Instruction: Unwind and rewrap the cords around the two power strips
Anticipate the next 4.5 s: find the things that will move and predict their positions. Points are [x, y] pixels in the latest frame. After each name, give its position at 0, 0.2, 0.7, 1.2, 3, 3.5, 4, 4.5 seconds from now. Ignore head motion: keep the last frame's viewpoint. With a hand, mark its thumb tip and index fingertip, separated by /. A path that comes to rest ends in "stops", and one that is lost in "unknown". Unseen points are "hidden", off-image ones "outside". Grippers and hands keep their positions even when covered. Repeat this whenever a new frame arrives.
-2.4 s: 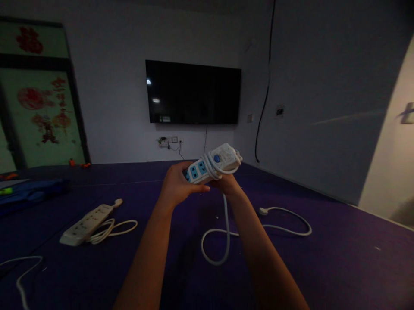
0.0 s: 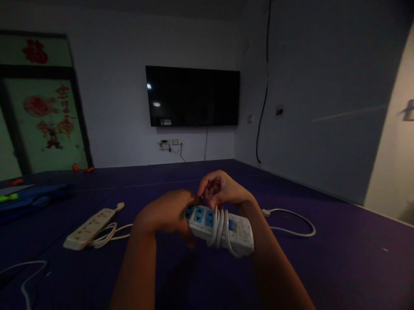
white power strip with blue sockets: [219, 228] [217, 225] [214, 226] [214, 226] [204, 163] [187, 156] [160, 157] [183, 170]
left hand: [192, 248]/[200, 224] [193, 240]/[200, 217] [194, 242]/[199, 225] [193, 243]/[201, 215] [203, 184]/[193, 168] [191, 173]/[179, 164] [167, 170]/[153, 165] [174, 184]/[171, 171]
right hand: [206, 209]/[198, 197] [198, 201]/[197, 194] [195, 199]/[193, 191] [191, 198]/[189, 189] [196, 173]/[193, 170] [193, 177]/[188, 183] [192, 184]/[187, 188] [194, 179]/[192, 180]

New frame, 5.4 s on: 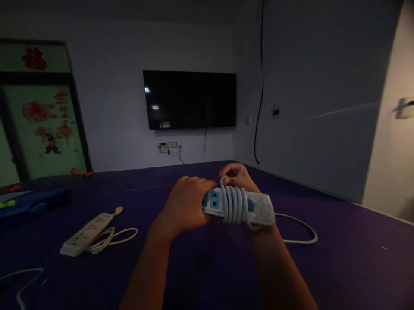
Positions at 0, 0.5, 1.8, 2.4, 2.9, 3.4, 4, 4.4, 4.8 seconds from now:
white power strip with blue sockets: [235, 206] [213, 160] [176, 171] [219, 208] [229, 201] [210, 168] [155, 153] [164, 157] [188, 170]
left hand: [217, 215]/[215, 200] [217, 185]/[194, 162] [170, 185]/[166, 164] [201, 215]/[211, 202] [213, 215]/[215, 178] [209, 192]/[197, 161] [167, 169]/[145, 158] [172, 174]/[152, 160] [179, 183]/[175, 164]

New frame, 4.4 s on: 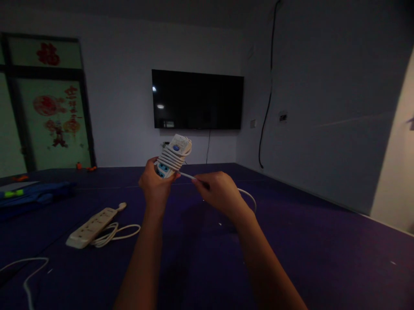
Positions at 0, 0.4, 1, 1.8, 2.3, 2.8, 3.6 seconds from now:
white power strip with blue sockets: [173, 156] [195, 170] [214, 207] [241, 212] [195, 153] [174, 152] [203, 195]
left hand: [179, 173]/[160, 158] [185, 182]/[183, 163] [195, 206]/[203, 194] [223, 224]/[224, 186] [201, 175]/[178, 153] [187, 166]/[166, 161] [212, 213]/[206, 195]
right hand: [194, 182]/[200, 191] [201, 181]/[204, 183] [206, 194]/[212, 188] [220, 182]/[218, 185] [206, 175]/[201, 187] [192, 180]/[197, 189] [205, 194]/[205, 193]

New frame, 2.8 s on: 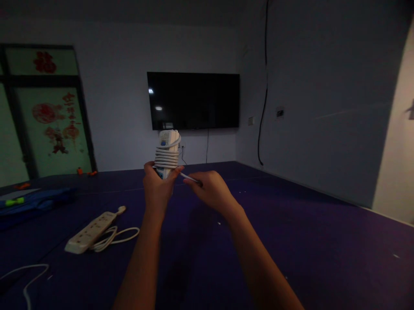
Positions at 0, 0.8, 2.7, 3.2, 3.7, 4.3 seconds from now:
white power strip with blue sockets: [167, 154] [198, 195] [214, 185] [175, 154] [188, 160] [198, 154]
left hand: [181, 167]/[160, 163] [207, 213]/[202, 195] [211, 222]/[196, 169] [189, 169]/[160, 153] [179, 166]/[171, 154] [184, 159]/[185, 156]
right hand: [186, 181]/[192, 189] [200, 194]/[200, 194] unknown

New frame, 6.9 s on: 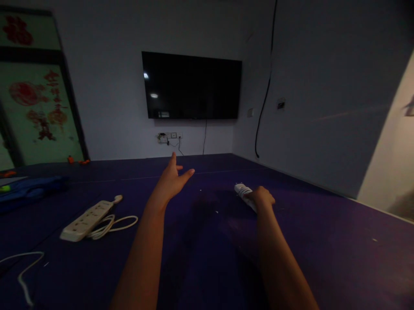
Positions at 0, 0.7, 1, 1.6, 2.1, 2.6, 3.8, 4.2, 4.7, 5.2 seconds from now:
white power strip with blue sockets: [247, 195] [253, 201] stops
cream power strip with cord: [88, 220] [88, 220] [88, 220] [88, 220] [86, 215] [146, 147] [158, 163] [180, 197] [183, 206] [183, 212]
left hand: [194, 170]/[174, 153] [142, 162]/[128, 155] [51, 158]/[81, 164] [121, 190]/[96, 184] [105, 212]/[92, 216] [140, 160]/[134, 163] [162, 171]/[154, 166] [175, 208]/[175, 191] [174, 222]/[180, 205] [177, 223]/[183, 201]
right hand: [245, 196]/[257, 193] [268, 194]/[276, 203] [258, 184]/[265, 189] [211, 207]/[212, 199] [213, 211]/[212, 205] [212, 211]/[210, 205] [231, 143]/[223, 155] [222, 146]/[218, 159] [217, 146]/[215, 161] [200, 155]/[202, 168]

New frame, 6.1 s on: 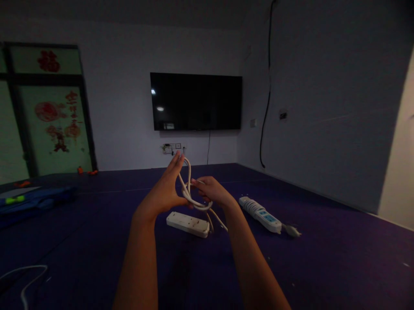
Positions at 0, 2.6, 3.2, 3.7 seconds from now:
cream power strip with cord: [188, 225] [191, 242] [192, 240] [195, 240]
left hand: [191, 202]/[186, 154] [206, 181]/[200, 172] [204, 174]/[197, 177] [201, 170]/[194, 175]
right hand: [190, 181]/[192, 190] [193, 172]/[188, 183] [189, 173]/[187, 183] [191, 172]/[184, 188]

